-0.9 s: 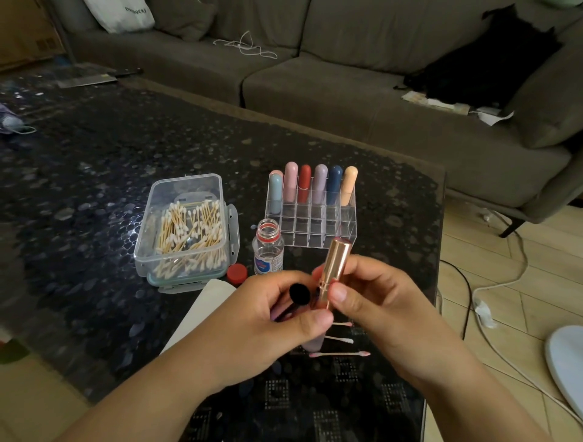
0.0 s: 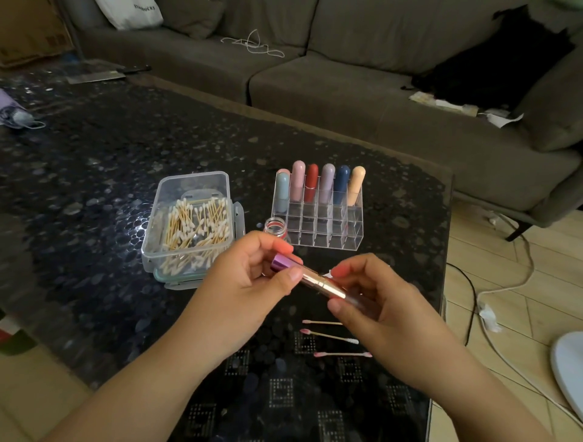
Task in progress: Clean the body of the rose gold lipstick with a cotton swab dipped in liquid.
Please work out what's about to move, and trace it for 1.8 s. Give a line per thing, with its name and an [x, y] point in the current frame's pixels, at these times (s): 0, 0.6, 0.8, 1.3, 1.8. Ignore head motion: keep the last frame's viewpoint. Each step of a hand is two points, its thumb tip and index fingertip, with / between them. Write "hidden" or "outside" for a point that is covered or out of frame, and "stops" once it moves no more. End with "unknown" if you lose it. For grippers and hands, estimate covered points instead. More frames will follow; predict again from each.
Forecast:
rose gold lipstick tube: [333, 291] [315, 294] [320, 286] [314, 174] [297, 185]
purple metallic lipstick cap: [284, 264] [291, 265] [302, 252] [325, 151] [303, 163]
left hand: [299, 273]/[300, 256] [304, 277]/[304, 249] [318, 262]/[316, 232] [263, 184]/[270, 168] [256, 194]/[261, 176]
right hand: [324, 306]/[327, 280] [311, 309]/[294, 283] [305, 294]/[301, 274] [304, 175]/[312, 173] [293, 180]/[306, 167]

